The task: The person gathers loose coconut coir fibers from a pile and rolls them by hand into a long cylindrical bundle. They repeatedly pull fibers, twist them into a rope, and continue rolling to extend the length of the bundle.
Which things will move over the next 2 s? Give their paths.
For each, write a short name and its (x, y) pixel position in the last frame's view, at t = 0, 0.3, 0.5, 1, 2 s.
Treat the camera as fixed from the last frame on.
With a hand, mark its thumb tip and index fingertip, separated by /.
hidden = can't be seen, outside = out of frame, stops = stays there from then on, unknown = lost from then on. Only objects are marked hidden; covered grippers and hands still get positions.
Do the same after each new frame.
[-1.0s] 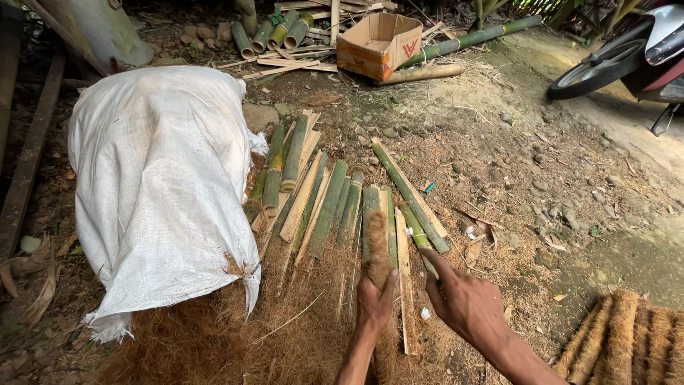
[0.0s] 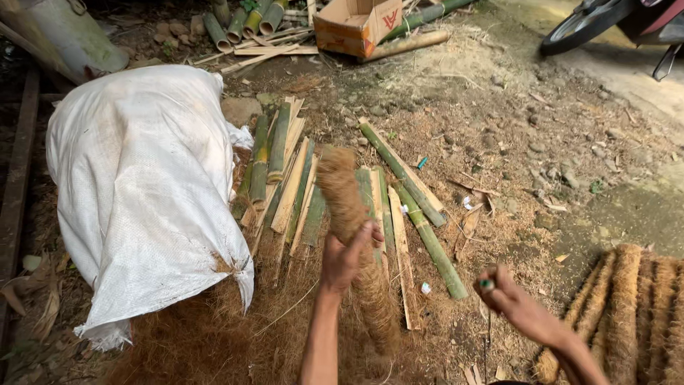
coir-wrapped pole: (358, 248) (338, 243) (365, 245) (401, 215) (505, 294)
small knife: (486, 284) (446, 376) (453, 374) hidden hidden
left hand: (371, 228)/(373, 219) (338, 226)/(344, 206) (359, 221)/(367, 204) (431, 186)/(438, 178) (508, 277)/(485, 244)
right hand: (472, 291)/(469, 285) (436, 356)/(436, 335) (448, 344)/(433, 289) (405, 374)/(396, 353) (469, 348)/(492, 327)

